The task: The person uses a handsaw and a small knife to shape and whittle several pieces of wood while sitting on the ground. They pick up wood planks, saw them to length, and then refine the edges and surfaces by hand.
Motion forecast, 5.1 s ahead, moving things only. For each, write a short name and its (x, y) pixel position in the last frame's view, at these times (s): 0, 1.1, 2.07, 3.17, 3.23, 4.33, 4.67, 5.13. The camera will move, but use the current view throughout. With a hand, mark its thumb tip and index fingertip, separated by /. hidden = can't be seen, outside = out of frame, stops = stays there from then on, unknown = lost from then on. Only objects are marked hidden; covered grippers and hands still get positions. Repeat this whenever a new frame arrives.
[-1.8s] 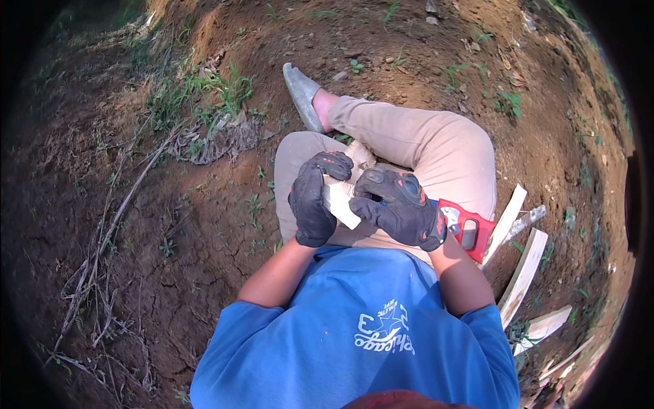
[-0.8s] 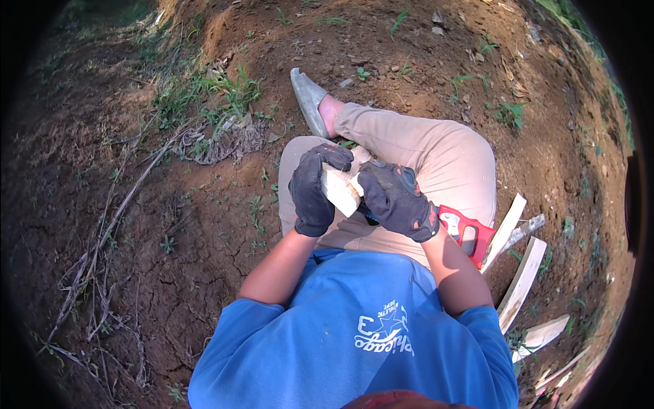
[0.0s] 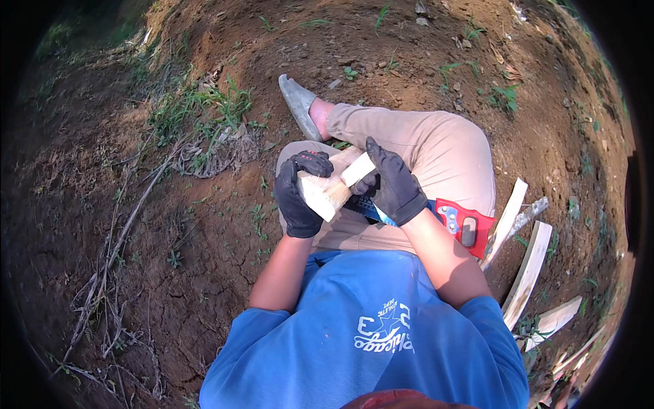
pale wood plank with a dark knot: (327, 187) (283, 169) (365, 142) (285, 105) (288, 99) (350, 69) (358, 70) (352, 68)
handsaw with red handle and blue blade: (439, 218) (439, 218) (439, 218) (426, 219) (428, 219) (479, 211) (449, 79) (400, 78)
small pale wood offcut: (358, 169) (546, 148) stops
left hand: (297, 164)/(318, 170) (168, 169)/(195, 183) (317, 136)/(302, 115) (246, 75)/(234, 59) (246, 63)/(233, 48) (332, 17)/(326, 21) (342, 19)/(339, 19) (343, 24)/(337, 20)
right hand: (372, 142)/(359, 157) (530, 219)/(548, 214) (408, 203)/(412, 186) (460, 258)/(471, 240) (459, 262)/(468, 244) (468, 252)/(472, 227) (435, 126)/(438, 106) (403, 115)/(406, 100)

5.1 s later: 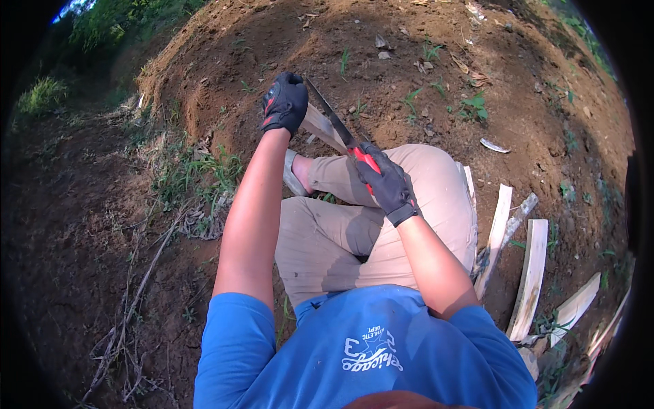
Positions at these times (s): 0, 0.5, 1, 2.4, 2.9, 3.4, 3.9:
pale wood plank with a dark knot: (318, 125) (325, 125) (324, 127) (319, 124) (325, 118) (332, 119) (331, 117)
handsaw with red handle and blue blade: (344, 133) (352, 131) (361, 142) (338, 149) (339, 141) (350, 136) (346, 141)
left hand: (301, 86)/(296, 82) (310, 83)/(306, 80) (307, 84)/(306, 79) (297, 87)/(296, 84) (313, 80)/(311, 77) (322, 77)/(321, 76) (318, 79)/(317, 77)
right hand: (367, 160)/(370, 144) (369, 178)/(368, 164) (359, 165)/(369, 170) (343, 174)/(345, 158) (348, 166)/(352, 150) (360, 155)/(361, 148) (349, 160)/(355, 146)

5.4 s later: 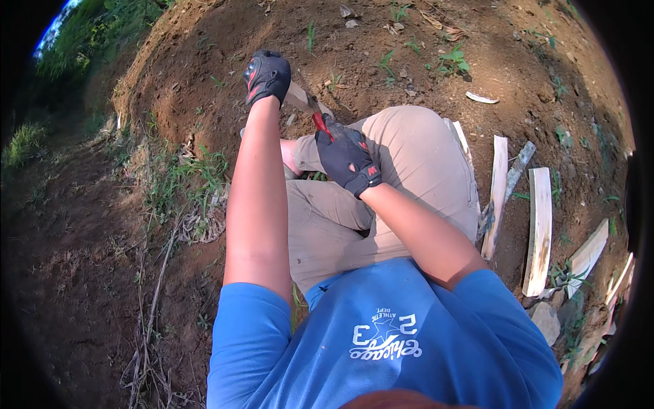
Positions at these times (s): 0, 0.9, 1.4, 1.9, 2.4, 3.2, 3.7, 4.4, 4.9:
pale wood plank with a dark knot: (298, 98) (297, 102) (300, 102) (277, 140) (338, 133) (445, 180) (438, 181) (435, 184) (440, 179)
handsaw with red handle and blue blade: (316, 112) (313, 122) (352, 111) (490, 137) (478, 143) (491, 189) stops
left hand: (275, 61)/(275, 60) (273, 70)/(271, 67) (272, 69)/(265, 67) (228, 159)/(224, 161) (243, 187)/(241, 179) (361, 189)/(361, 181) (356, 187)/(355, 180) (357, 188)/(357, 183) (345, 185)/(356, 183)
right hand: (320, 134)/(323, 118) (317, 145)/(322, 132) (362, 123)/(365, 110) (490, 181)/(493, 157) (474, 176)/(487, 163) (501, 164)/(502, 176) (528, 169)/(538, 148) (571, 146)/(586, 140) (373, 265)/(368, 220)

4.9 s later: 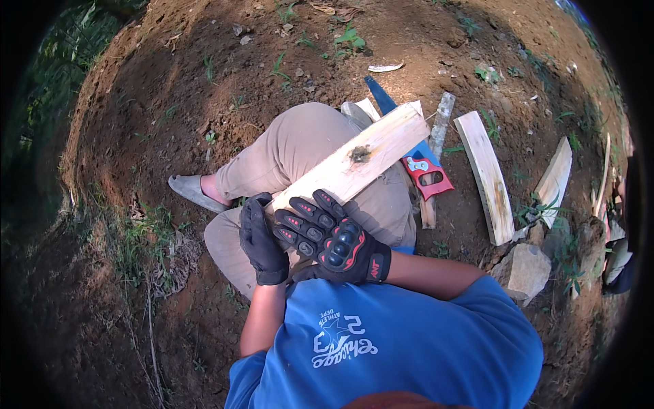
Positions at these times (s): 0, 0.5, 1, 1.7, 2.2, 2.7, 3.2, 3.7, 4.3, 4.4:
pale wood plank with a dark knot: (349, 167) (341, 177) (342, 176) (339, 181) (335, 185) (342, 179) (327, 183) (328, 181) (313, 196) (309, 199)
left hand: (255, 205)/(267, 198) (257, 204)/(271, 196) (264, 209)/(275, 198) (263, 206)/(276, 196) (267, 210)/(275, 198) (274, 216)/(275, 199) (318, 245)/(273, 194) (324, 246)/(276, 195) stops
right hand: (303, 272)/(280, 233) (398, 146)/(404, 111) (358, 209)/(356, 194) (355, 166)/(356, 153) (348, 173)/(345, 168) (467, 105)/(456, 99) (307, 236)/(291, 202) (301, 215)/(295, 208) (300, 238)/(316, 198) (293, 237)/(309, 201)

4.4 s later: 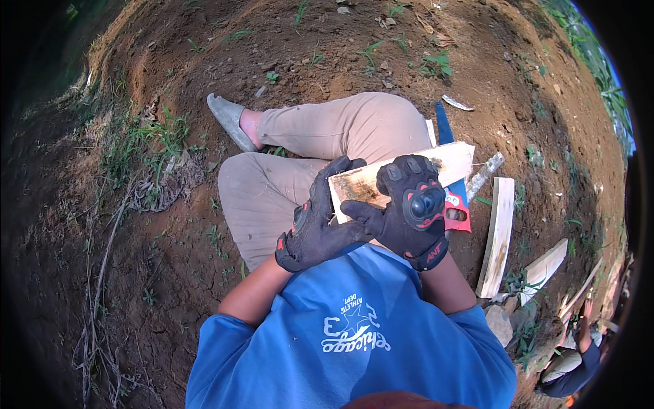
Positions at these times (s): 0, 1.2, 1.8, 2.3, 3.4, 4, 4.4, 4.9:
pale wood plank with a dark knot: (380, 180) (403, 180) (405, 183) (423, 180) (422, 192) (437, 183) (429, 189) (427, 186)
left hand: (368, 231)/(345, 160) (359, 210)/(340, 167) (367, 236)/(345, 161) (416, 232)/(401, 148) (417, 235)/(411, 165) (415, 237)/(412, 169) (419, 237)/(408, 170) (421, 236)/(405, 167)
right hand: (349, 207)/(380, 182) (527, 149)/(518, 148) (407, 215)/(420, 179) (414, 209)/(429, 171) (417, 170)/(420, 165) (478, 173)/(483, 161) (423, 180)/(421, 164) (437, 163)/(431, 165)

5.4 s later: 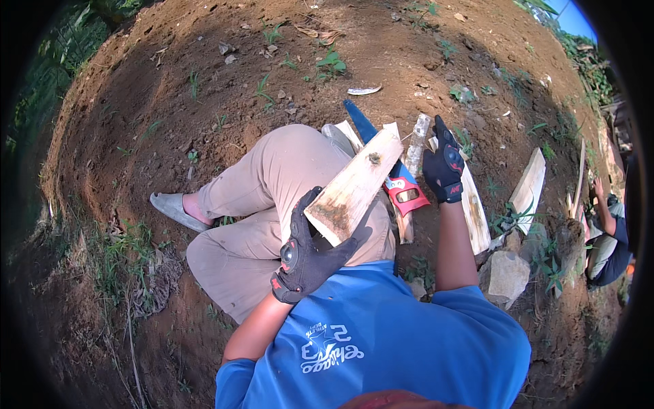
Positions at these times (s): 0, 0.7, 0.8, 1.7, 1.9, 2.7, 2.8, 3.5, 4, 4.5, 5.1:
left hand: (364, 238)/(319, 194) (356, 244)/(316, 193) (355, 243)/(317, 194) (352, 246)/(315, 193) (353, 245)/(314, 193) (351, 244)/(313, 195) (352, 244)/(313, 195) (355, 244)/(312, 196) (359, 242)/(316, 195) stops
right hand: (430, 151)/(437, 120) (376, 205)/(380, 182) (375, 205)/(377, 188) (435, 166)/(441, 153) (395, 186)/(395, 158) (383, 201)/(380, 197) (391, 204)/(388, 196) (363, 212)/(363, 177) (370, 170)/(375, 148) (382, 171)/(380, 159) (380, 147)/(363, 143)

